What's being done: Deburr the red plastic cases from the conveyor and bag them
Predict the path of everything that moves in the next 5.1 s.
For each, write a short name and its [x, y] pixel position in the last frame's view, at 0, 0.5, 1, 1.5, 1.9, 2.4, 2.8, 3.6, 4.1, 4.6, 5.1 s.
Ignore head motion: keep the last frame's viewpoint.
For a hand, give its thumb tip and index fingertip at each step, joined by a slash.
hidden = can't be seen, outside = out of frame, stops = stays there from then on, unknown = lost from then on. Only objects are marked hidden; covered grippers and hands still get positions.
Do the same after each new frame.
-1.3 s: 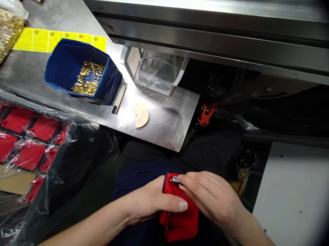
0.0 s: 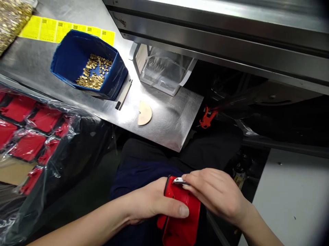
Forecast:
red plastic case with black rim: [181, 211] [148, 166] [147, 161] [160, 159] [153, 176] [146, 165] [139, 166] [132, 178] [120, 183] [142, 192] [149, 196]
metal nail clipper: [180, 181] [167, 118] stops
cream half-round pad: [145, 113] [145, 113] [145, 113] [145, 113] [145, 113] [145, 113] [145, 113] [145, 113] [141, 113] [163, 193] [162, 208]
left hand: [192, 218]/[193, 209] [132, 143]/[157, 141] [138, 140]/[154, 138] [151, 154]/[159, 142] [143, 159]/[161, 149] [124, 153]/[155, 153] [121, 149]/[156, 148] [117, 167]/[147, 149] [113, 158]/[127, 159] [139, 157]/[155, 163] [154, 161]/[165, 169]
right hand: [192, 188]/[185, 180] [164, 119]/[166, 116] [152, 187]/[147, 175] [174, 145]/[168, 147] [165, 155]/[161, 160] [144, 191]/[144, 187] [155, 195]/[159, 162] [150, 154]/[140, 163] [135, 113]/[145, 106] [163, 205]/[162, 204] [166, 213]/[167, 216]

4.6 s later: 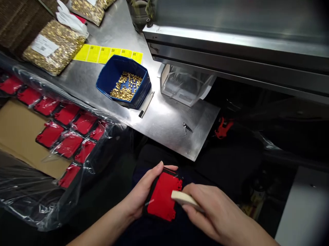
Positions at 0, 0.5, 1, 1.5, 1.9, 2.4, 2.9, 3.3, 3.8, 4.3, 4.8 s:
red plastic case with black rim: [164, 195] [171, 200] [171, 199] [168, 198] [171, 198] [168, 198] [166, 196] [164, 198] [163, 198] [164, 197] [161, 188]
cream half-round pad: [184, 199] [183, 215] [177, 212] [177, 210] [172, 209] [178, 205] [178, 199] [175, 205] [178, 198] [175, 201] [177, 164]
left hand: [162, 161]/[175, 168] [176, 166]/[185, 175] [179, 168]/[186, 183] [178, 166]/[185, 182] [177, 167]/[184, 182] [175, 167]/[183, 181] [173, 167]/[179, 179] [171, 166]/[177, 176] [168, 167]/[176, 178] [171, 167]/[177, 179] [163, 159]/[173, 168]
right hand: [187, 210]/[186, 209] [187, 220]/[189, 223] [187, 216]/[186, 217] [183, 216]/[184, 218] [183, 217]/[185, 220] [182, 210]/[183, 214] [182, 207]/[184, 210] [180, 208]/[180, 211] [181, 201]/[181, 200] [177, 203]/[182, 206] [179, 172]/[180, 171]

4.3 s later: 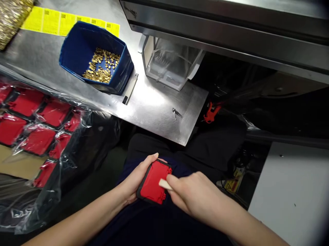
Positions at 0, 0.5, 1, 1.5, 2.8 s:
red plastic case with black rim: [154, 182] [151, 175] [143, 161] [148, 160] [161, 169]
cream half-round pad: [166, 184] [166, 149] [148, 103] stops
orange air blow gun: [211, 113] [211, 113] [211, 113] [208, 116] [185, 161]
left hand: [160, 153]/[167, 164] [151, 146]/[162, 154] [131, 142]/[146, 142] [138, 143]/[151, 142] [164, 178]/[172, 149]
right hand: [168, 186]/[172, 188] [167, 156]/[169, 155] [206, 118]/[201, 116] [215, 114]/[207, 109] [202, 163]/[203, 163]

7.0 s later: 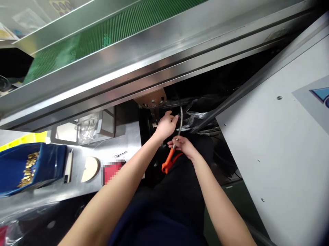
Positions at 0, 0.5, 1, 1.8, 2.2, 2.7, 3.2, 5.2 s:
orange air blow gun: [169, 161] [170, 141] [161, 135] [158, 132] [158, 132] [155, 132] [155, 135] [154, 135]
left hand: [178, 116]/[175, 113] [166, 135]/[174, 141] [159, 129]/[159, 129] [154, 135]/[156, 137] [173, 172]/[172, 167] [89, 162]/[97, 159] [92, 136]/[95, 129] [77, 135]/[80, 139]
right hand: [171, 139]/[172, 142] [173, 116]/[170, 119] [162, 132]/[161, 133] [157, 134]/[157, 136] [155, 135]/[156, 138] [170, 133]/[173, 127] [155, 131]/[157, 131] [166, 165]/[169, 165]

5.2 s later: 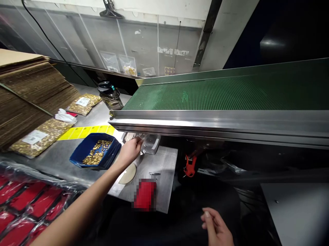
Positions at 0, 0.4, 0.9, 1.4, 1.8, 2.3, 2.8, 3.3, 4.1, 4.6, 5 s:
red plastic case with black rim: [145, 195] [145, 195] [145, 195] [145, 195] [145, 195] [146, 218] [155, 222] [160, 208] [149, 240] outside outside
small clear plastic bag: [144, 142] [152, 172] [178, 228] [151, 242] [114, 232] [128, 219] [146, 205] [159, 193] [153, 244] [141, 234] outside
left hand: [142, 141]/[141, 145] [145, 174]/[145, 178] [165, 220]/[167, 221] outside [108, 233]/[100, 240] [124, 209]/[121, 225] [136, 219]/[141, 213] [152, 219]/[157, 214] outside/[158, 203] [139, 211]/[159, 220] [151, 212]/[158, 232]
right hand: [205, 211]/[203, 211] [145, 178]/[145, 176] [189, 233]/outside [156, 217]/[166, 231] [143, 211]/[139, 217] [146, 238]/[144, 238] [157, 234]/[155, 238] [163, 217]/[160, 212] [169, 227]/[167, 224] [169, 206]/[168, 193] [148, 241]/[141, 209]

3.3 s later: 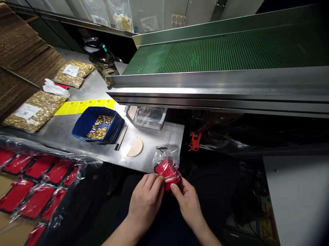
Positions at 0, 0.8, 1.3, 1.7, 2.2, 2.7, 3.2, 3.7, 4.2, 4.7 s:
red plastic case with black rim: [168, 176] [161, 200] [149, 206] [154, 209] [156, 211] [157, 212] [153, 207] [158, 210] [179, 189] [165, 204]
small clear plastic bag: [167, 164] [165, 204] [152, 196] [154, 206] [156, 206] [157, 209] [154, 206] [157, 208] [180, 193] [165, 201]
left hand: [162, 184]/[166, 180] [161, 225]/[166, 172] [148, 178]/[167, 185] [159, 179]/[167, 194] [159, 186]/[165, 188] [164, 186]/[167, 188] [153, 233]/[156, 180] [157, 180]/[171, 197] [156, 181]/[163, 204] [166, 180]/[173, 189]
right hand: [172, 183]/[168, 179] [179, 190]/[176, 188] [180, 174]/[176, 163] [159, 201]/[150, 177] [163, 181]/[160, 184] [170, 199]/[162, 184] [162, 205]/[165, 226] [166, 241]/outside [179, 173]/[177, 185] [167, 215]/[170, 219]

